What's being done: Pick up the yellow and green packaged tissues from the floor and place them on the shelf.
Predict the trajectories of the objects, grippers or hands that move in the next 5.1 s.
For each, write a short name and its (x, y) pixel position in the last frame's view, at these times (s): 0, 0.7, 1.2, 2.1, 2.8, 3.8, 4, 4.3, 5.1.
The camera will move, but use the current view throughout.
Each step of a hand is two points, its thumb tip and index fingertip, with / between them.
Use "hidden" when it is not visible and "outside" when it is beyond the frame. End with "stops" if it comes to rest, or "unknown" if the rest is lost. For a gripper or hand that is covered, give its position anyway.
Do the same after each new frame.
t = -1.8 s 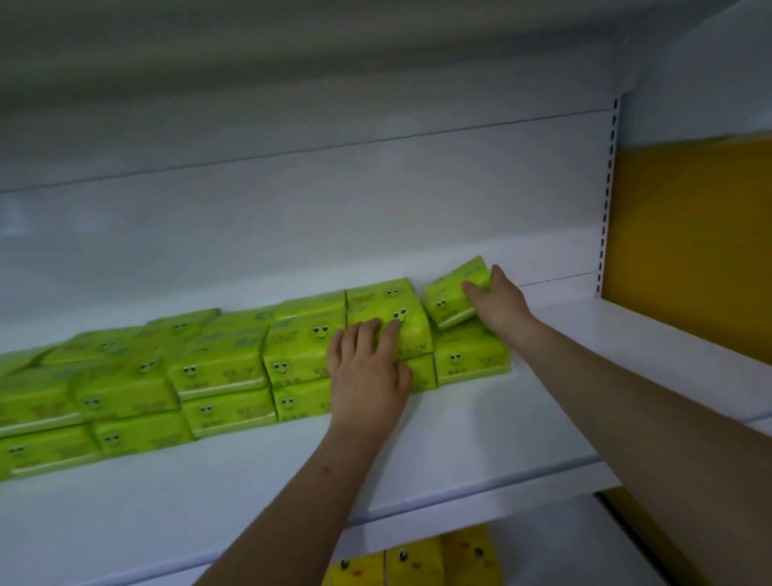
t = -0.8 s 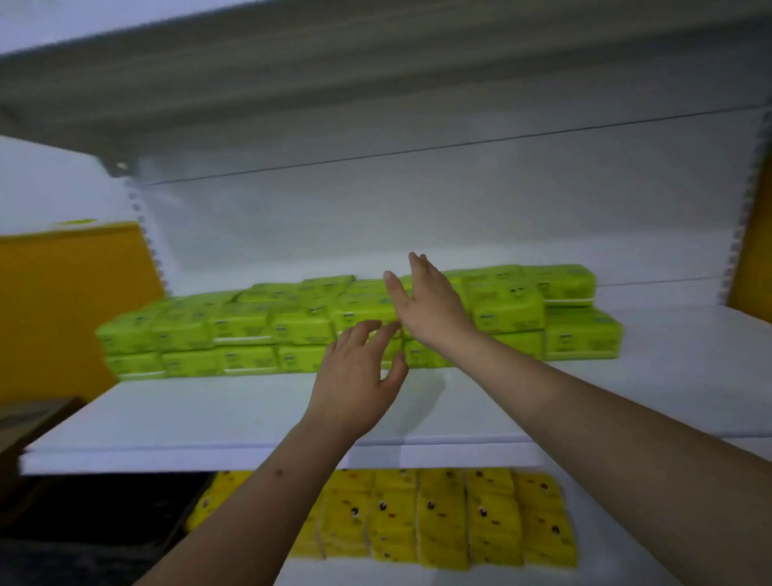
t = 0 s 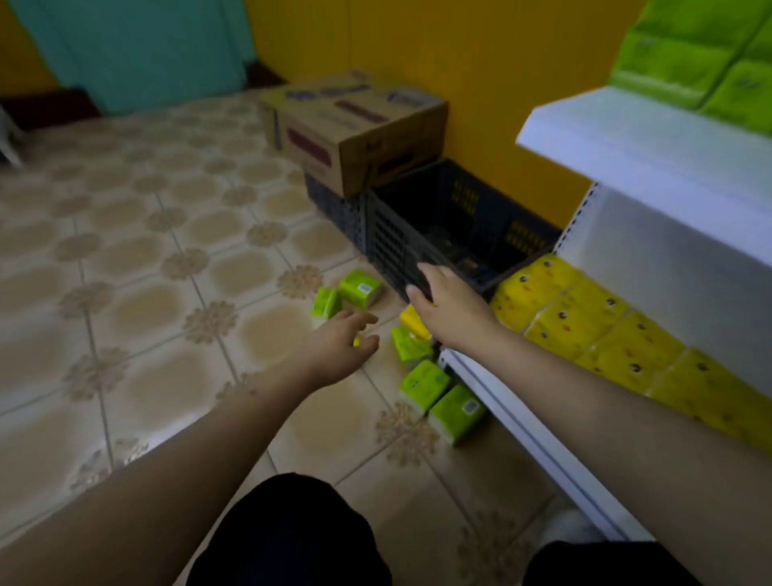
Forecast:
green tissue pack: (425, 385) (422, 383) (397, 370) hidden hidden hidden hidden hidden hidden
left hand: (378, 338)/(376, 322) (407, 387)/(391, 381) (380, 369)/(380, 375) unknown
right hand: (410, 285)/(423, 262) (431, 387)/(451, 367) (406, 361)/(417, 356) unknown

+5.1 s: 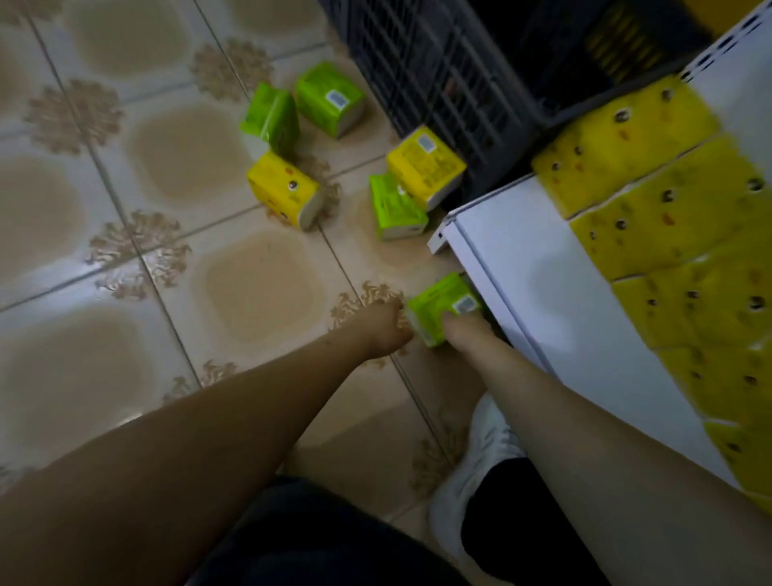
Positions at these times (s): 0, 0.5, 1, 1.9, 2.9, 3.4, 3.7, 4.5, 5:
green tissue pack: (444, 307) (416, 320) hidden hidden hidden hidden hidden hidden hidden
left hand: (411, 328)/(400, 304) (403, 304)/(377, 312) unknown
right hand: (442, 309)/(463, 310) (444, 296)/(444, 305) unknown

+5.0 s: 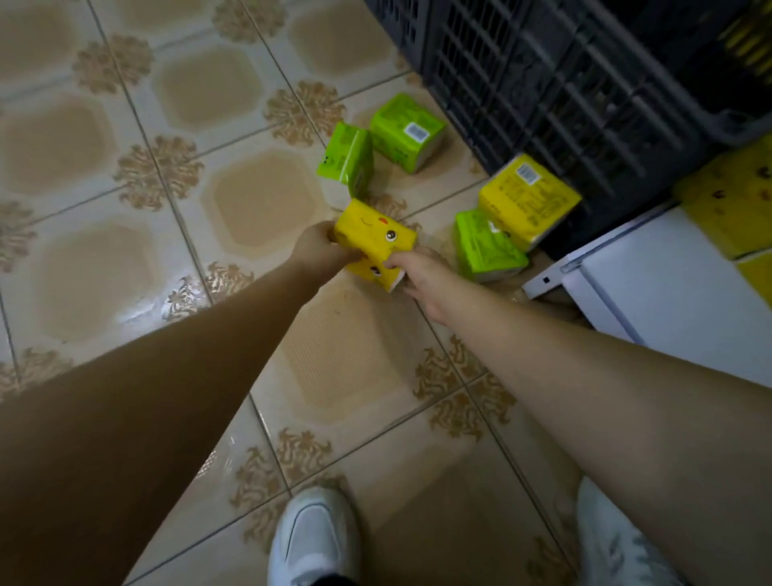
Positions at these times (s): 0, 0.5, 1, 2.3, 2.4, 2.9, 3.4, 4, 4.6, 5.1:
yellow tissue pack: (375, 242) outside hidden hidden hidden hidden hidden hidden hidden hidden
yellow tissue pack: (528, 201) (528, 201) (528, 201) (528, 201) (528, 201) (528, 201) (528, 201) (528, 201) (529, 200) (690, 190)
left hand: (368, 258)/(358, 246) outside unknown
right hand: (382, 262)/(393, 253) outside unknown

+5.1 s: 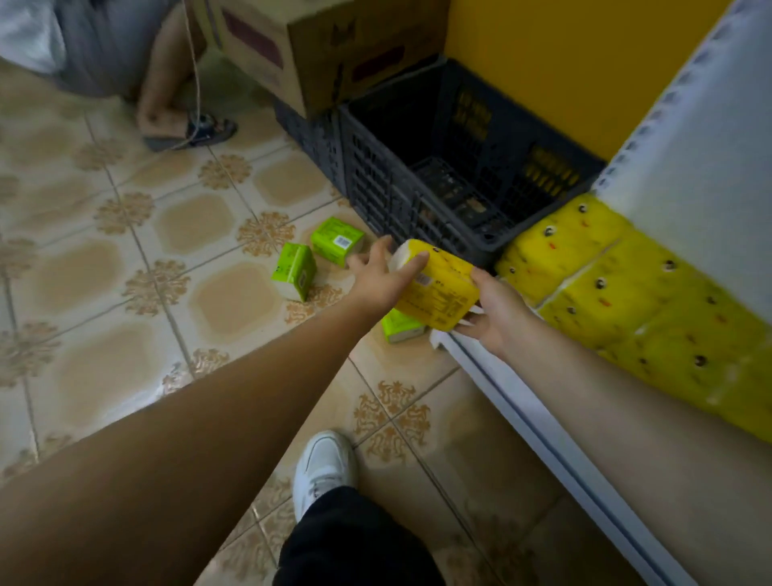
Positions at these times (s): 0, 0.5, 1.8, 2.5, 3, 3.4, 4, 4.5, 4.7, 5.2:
yellow tissue pack: (434, 284) outside outside outside stops
green tissue pack: (402, 324) (402, 324) (402, 324) (402, 324) (402, 324) (391, 307) (385, 316) (369, 262) (415, 247) hidden
left hand: (421, 251)/(394, 240) outside outside outside (409, 372)/(398, 327) (385, 329)/(368, 318) (380, 320)/(365, 313) (360, 301)/(350, 234) (454, 355)/(397, 134) unknown
right hand: (470, 266)/(460, 276) outside outside outside (441, 311)/(468, 294) (394, 304)/(407, 291) (378, 297)/(398, 297) (381, 205)/(374, 240) (504, 180)/(482, 180) unknown

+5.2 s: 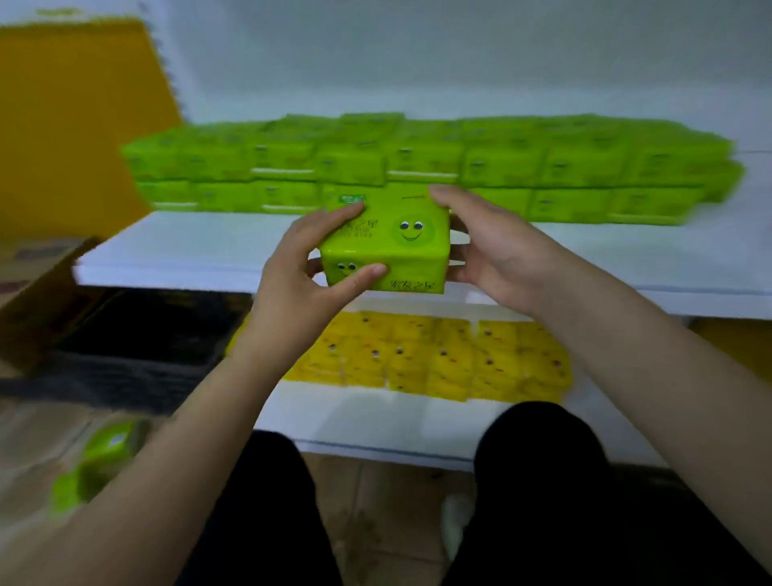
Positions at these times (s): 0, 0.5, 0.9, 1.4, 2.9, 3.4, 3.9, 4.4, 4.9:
green tissue pack: (386, 238) (704, 222) (758, 204) (710, 205) hidden hidden hidden hidden hidden
green tissue pack: (75, 488) (75, 488) (75, 488) (75, 488) (75, 488) (75, 488) (81, 480) (54, 465) outside
left hand: (379, 267)/(360, 209) (711, 236)/(696, 140) (641, 213)/(663, 141) (625, 206)/(661, 146) (69, 417)/(52, 399) (69, 512)/(44, 513) (89, 491)/(65, 502) (43, 490)/(9, 475) outside
right hand: (427, 192)/(412, 195) outside outside (764, 169)/(757, 195) outside (69, 461)/(77, 437) (98, 463)/(107, 455) (54, 431)/(50, 442) (4, 324)/(7, 322)

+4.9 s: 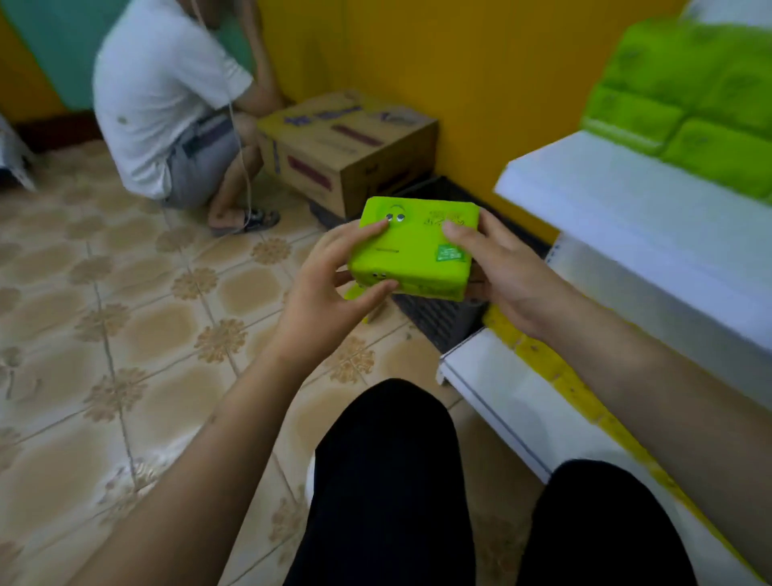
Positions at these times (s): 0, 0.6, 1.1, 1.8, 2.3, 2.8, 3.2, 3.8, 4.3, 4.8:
left hand: (406, 283)/(396, 222) outside unknown

